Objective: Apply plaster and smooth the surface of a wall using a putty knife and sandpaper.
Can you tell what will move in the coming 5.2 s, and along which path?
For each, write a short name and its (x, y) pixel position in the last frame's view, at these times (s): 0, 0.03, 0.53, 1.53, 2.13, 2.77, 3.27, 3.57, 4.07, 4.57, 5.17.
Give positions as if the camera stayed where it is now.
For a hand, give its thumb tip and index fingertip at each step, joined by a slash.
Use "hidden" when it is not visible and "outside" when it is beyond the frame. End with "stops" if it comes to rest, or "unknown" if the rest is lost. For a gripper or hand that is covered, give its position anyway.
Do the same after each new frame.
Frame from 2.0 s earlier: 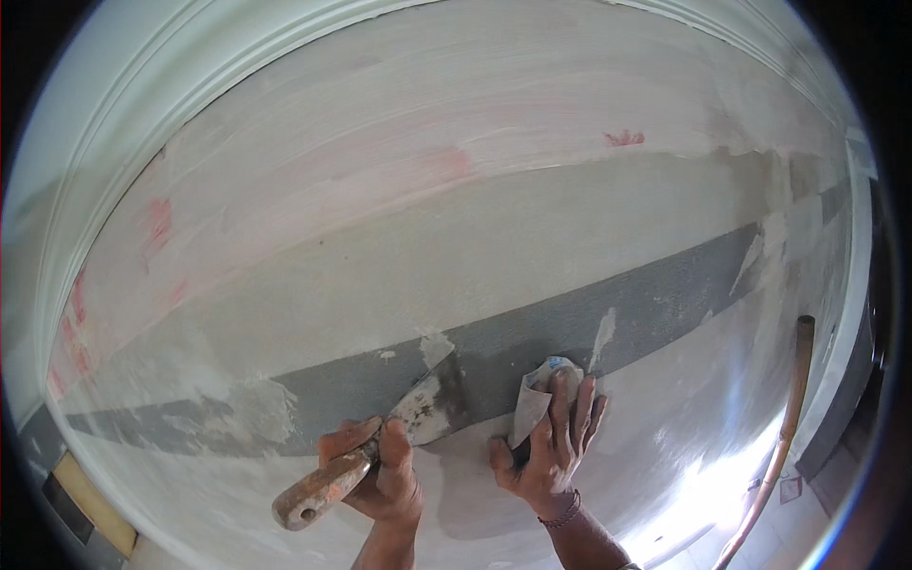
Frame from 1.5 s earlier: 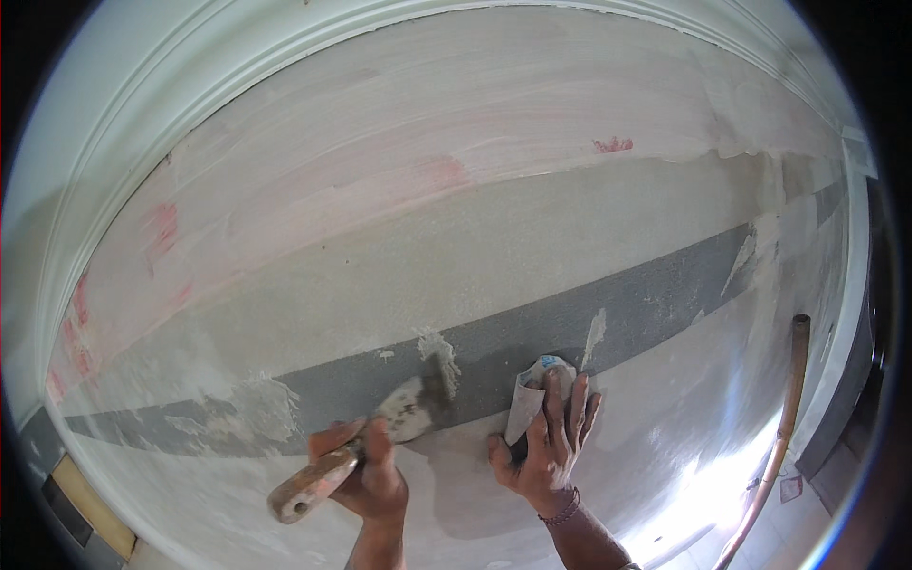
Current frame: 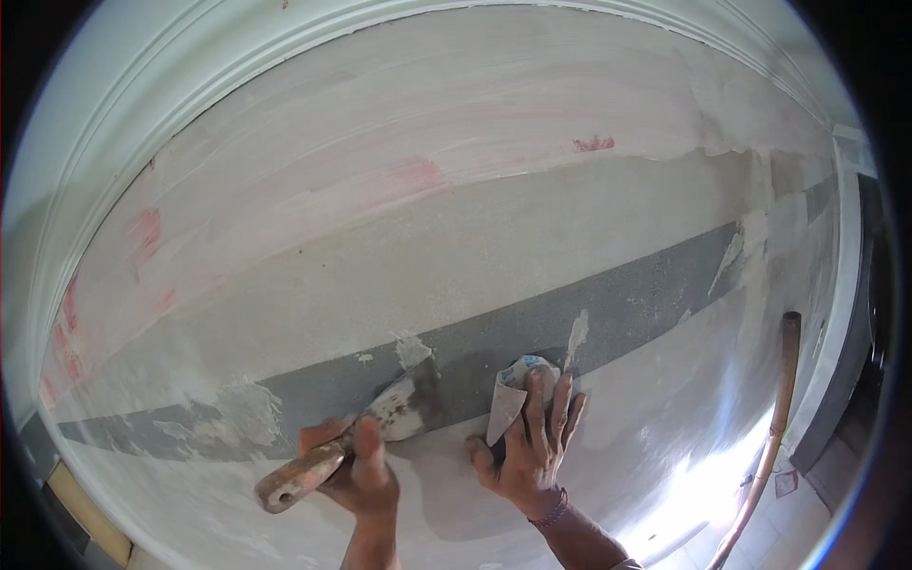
wooden-handled putty knife: (355, 440) (357, 441) (359, 440) (363, 442) (324, 433) (347, 485) (462, 517) (510, 524) (556, 533) (596, 539) (501, 424)
folded sandpaper sheet: (517, 398) (517, 395) (521, 394) (525, 397) (519, 396) (536, 411) (564, 474) (577, 503) (592, 541) (490, 527) (346, 419)
left hand: (370, 426)/(341, 436) (374, 426)/(344, 436) (361, 425)/(340, 434) (369, 421)/(341, 431) (344, 417)/(324, 422) (388, 484)/(371, 465) outside/(492, 562) (487, 559)/(485, 556) outside/(562, 569) (469, 563)/(467, 542) (359, 436)/(324, 419)
right hand: (475, 438)/(516, 387) (475, 438)/(516, 387) (477, 435)/(518, 396) (483, 434)/(518, 392) (486, 436)/(521, 390) (519, 451)/(526, 423) (513, 560)/(513, 554) (593, 535)/(581, 540) (576, 560)/(548, 553) (606, 531)/(593, 510) (480, 447)/(463, 394)

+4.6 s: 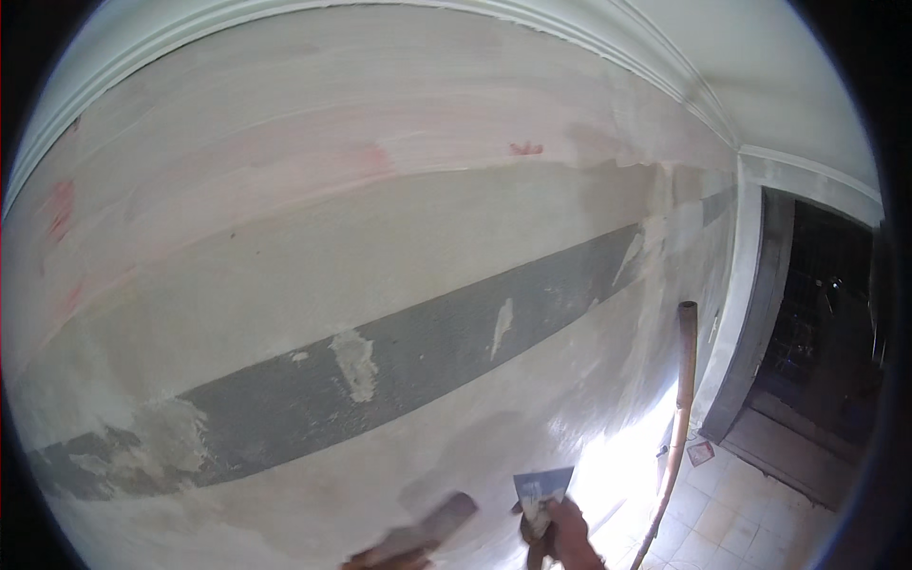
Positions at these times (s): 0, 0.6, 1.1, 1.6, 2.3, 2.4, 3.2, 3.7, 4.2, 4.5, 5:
wooden-handled putty knife: (540, 516) (432, 418) (466, 389) (448, 412) (425, 423) (423, 424) (429, 410) (437, 402) (439, 396) (440, 390) (445, 386)
folded sandpaper sheet: (432, 526) (272, 434) (271, 421) (269, 416) (275, 415) (277, 415) (272, 416) (272, 411) (275, 409) (272, 408) (268, 400)
left hand: (424, 565)/(414, 545) (288, 451)/(251, 437) (303, 431)/(267, 412) (313, 428)/(262, 405) (318, 434)/(268, 406) (326, 436)/(270, 407) (331, 436)/(260, 401) (328, 437)/(257, 398) (328, 438)/(260, 401) (328, 440)/(262, 400) (354, 434)/(264, 386)
right hand: (548, 506)/(526, 491) (412, 445)/(391, 392) (449, 372)/(447, 361) (425, 409)/(402, 378) (401, 414)/(389, 388) (400, 415)/(389, 391) (395, 406)/(382, 382) (404, 407)/(389, 383) (403, 407)/(389, 376) (401, 402)/(388, 372) (424, 400)/(390, 366)

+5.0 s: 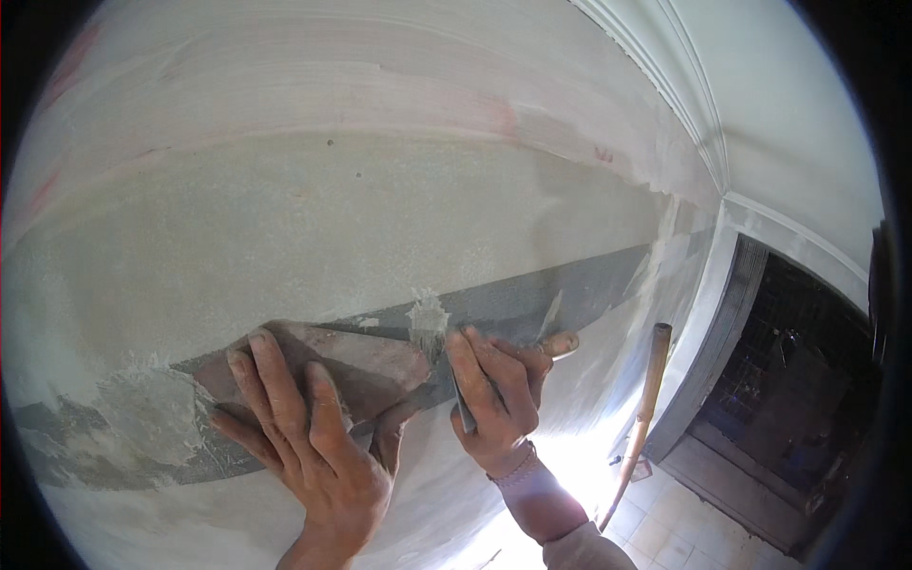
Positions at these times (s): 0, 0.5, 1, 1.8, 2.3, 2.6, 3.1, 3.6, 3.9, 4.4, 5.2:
wooden-handled putty knife: (503, 370) (500, 380) (493, 384) (503, 361) (498, 362) (502, 352) (510, 340) (507, 353) (505, 347) (502, 337) (498, 401)
folded sandpaper sheet: (309, 373) (308, 371) (307, 372) (308, 373) (312, 370) (314, 374) (313, 374) (310, 369) (310, 371) (310, 372) (274, 392)
left hand: (411, 419)/(312, 355) (406, 407)/(340, 343) (404, 406)/(340, 344) (404, 409)/(344, 347) (405, 402)/(344, 344) (403, 405)/(346, 349) (404, 403)/(343, 344) (405, 402)/(339, 341) (404, 402)/(339, 343) (402, 402)/(338, 343) (357, 431)/(291, 371)
right hand: (469, 384)/(453, 343) (452, 389)/(451, 352) (441, 387)/(445, 347) (471, 365)/(462, 314) (447, 362)/(449, 322) (445, 354)/(452, 316) (453, 345)/(458, 302) (447, 359)/(456, 315) (446, 350)/(453, 307) (438, 348)/(440, 300) (456, 415)/(444, 383)

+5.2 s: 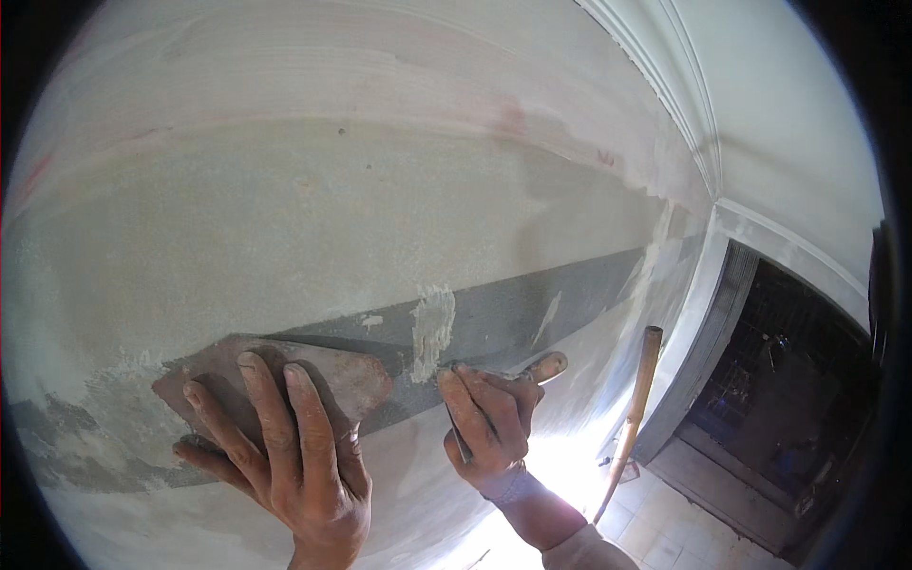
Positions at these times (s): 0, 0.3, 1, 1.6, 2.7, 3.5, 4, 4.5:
wooden-handled putty knife: (499, 396) (498, 396) (497, 399) (505, 381) (511, 353) (512, 381) (516, 351) (516, 343)
folded sandpaper sheet: (271, 388) (271, 385) (271, 385) (271, 386) (275, 382) (306, 379) stops
right hand: (456, 410)/(445, 378) (464, 411)/(451, 369) (456, 395)/(448, 364) (455, 394)/(452, 367) (472, 389)/(464, 342) (453, 384)/(459, 352) (465, 373)/(457, 337) (455, 364)/(460, 327)

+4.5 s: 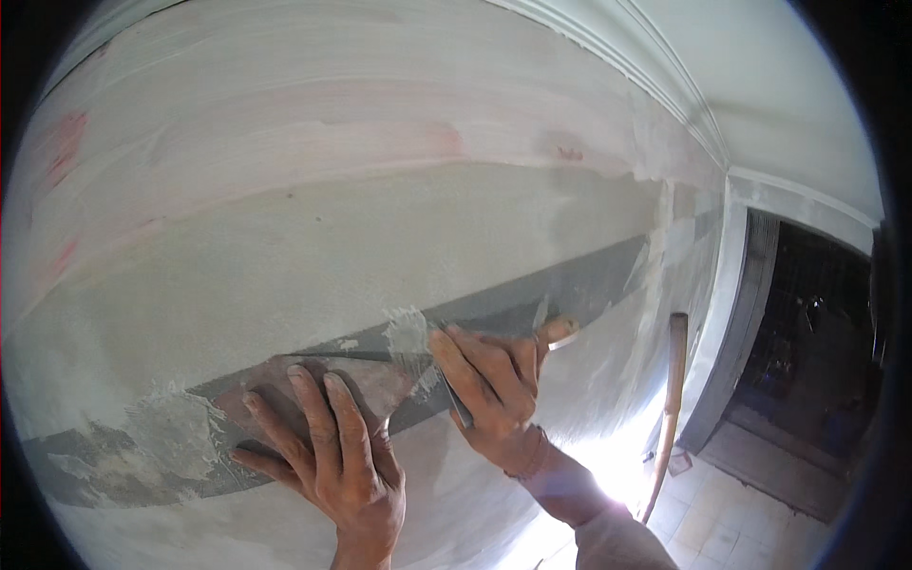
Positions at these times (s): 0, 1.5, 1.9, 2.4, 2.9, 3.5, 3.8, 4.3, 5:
wooden-handled putty knife: (500, 356) (497, 334) (500, 361) (497, 339) (505, 347) (506, 371) (506, 367) (512, 352) (502, 359)
right hand: (446, 381)/(441, 346) (447, 357)/(442, 318) (444, 360)/(444, 321) (437, 354)/(436, 315) (456, 373)/(449, 338) (456, 376)/(455, 338) (456, 367)/(455, 335) (460, 372)/(456, 337) (464, 385)/(459, 356)

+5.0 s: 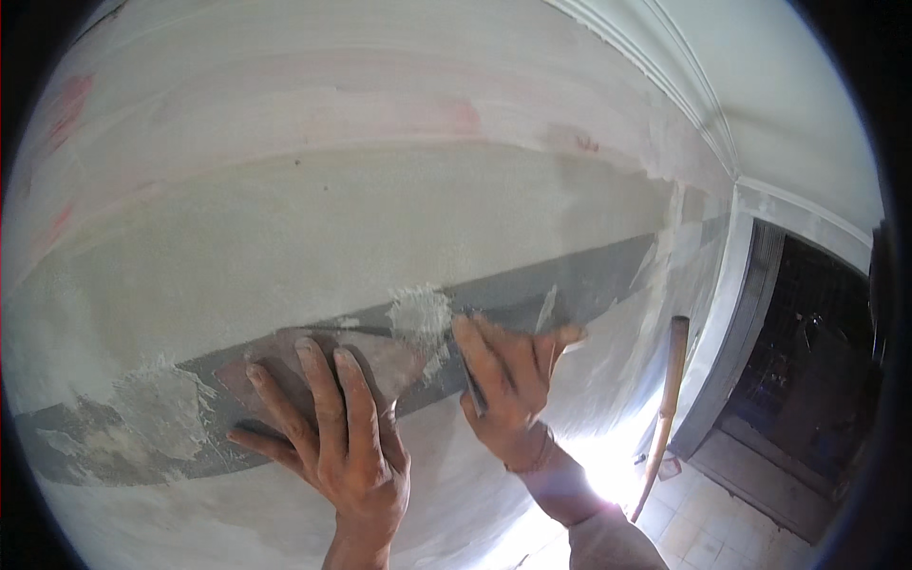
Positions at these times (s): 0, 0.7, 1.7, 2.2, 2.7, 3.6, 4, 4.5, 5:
wooden-handled putty knife: (509, 353) (595, 527) (518, 543) (511, 529) (527, 526) (532, 526) (541, 519) (551, 478) (553, 449)
folded sandpaper sheet: (316, 373) (338, 347) (353, 313) (398, 393) (364, 395) (394, 323) (412, 405) (406, 354) (368, 322)
left hand: (383, 399)/(345, 351) (400, 381)/(365, 328) (405, 367)/(416, 310) (419, 401)/(423, 369) (330, 408)/(302, 385) (469, 380)/(409, 301) (476, 422)/(425, 358) (469, 387)/(400, 322) (464, 413)/(410, 349)
right hand: (468, 378)/(465, 347) (612, 491)/(606, 489) (518, 553)/(511, 553) (520, 546)/(518, 553) (525, 533)/(523, 538) (531, 534)/(531, 541) (543, 537)/(533, 539) (531, 498)/(519, 458) (522, 477)/(533, 414)

